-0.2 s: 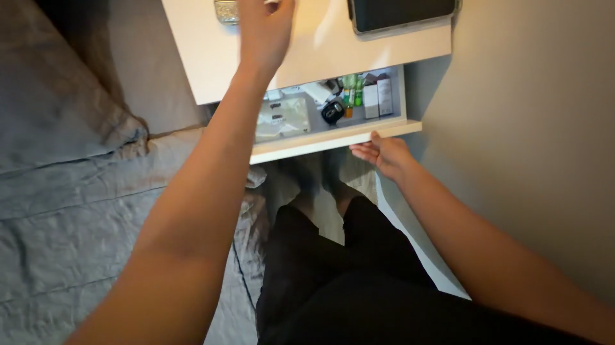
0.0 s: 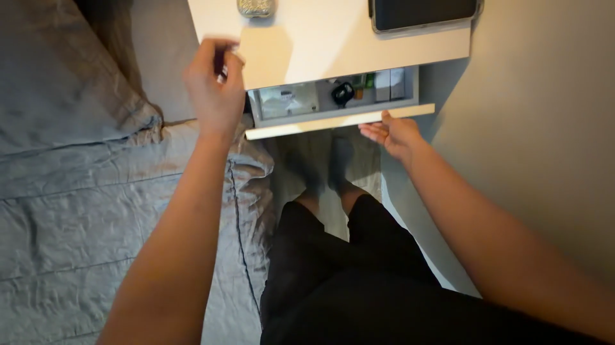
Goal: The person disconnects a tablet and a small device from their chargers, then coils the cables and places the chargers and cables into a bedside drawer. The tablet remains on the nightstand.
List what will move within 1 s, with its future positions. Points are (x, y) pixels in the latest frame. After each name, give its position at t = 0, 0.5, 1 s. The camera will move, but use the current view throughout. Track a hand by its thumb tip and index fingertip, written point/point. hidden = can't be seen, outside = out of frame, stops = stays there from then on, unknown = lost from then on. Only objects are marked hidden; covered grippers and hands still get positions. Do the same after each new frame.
white nightstand drawer: (337, 103) (337, 86) hidden
left hand: (232, 53)/(236, 46) (258, 147)/(255, 136) (261, 160)/(260, 150)
right hand: (384, 111)/(375, 118) (377, 97)/(372, 84) (381, 84)/(379, 73)

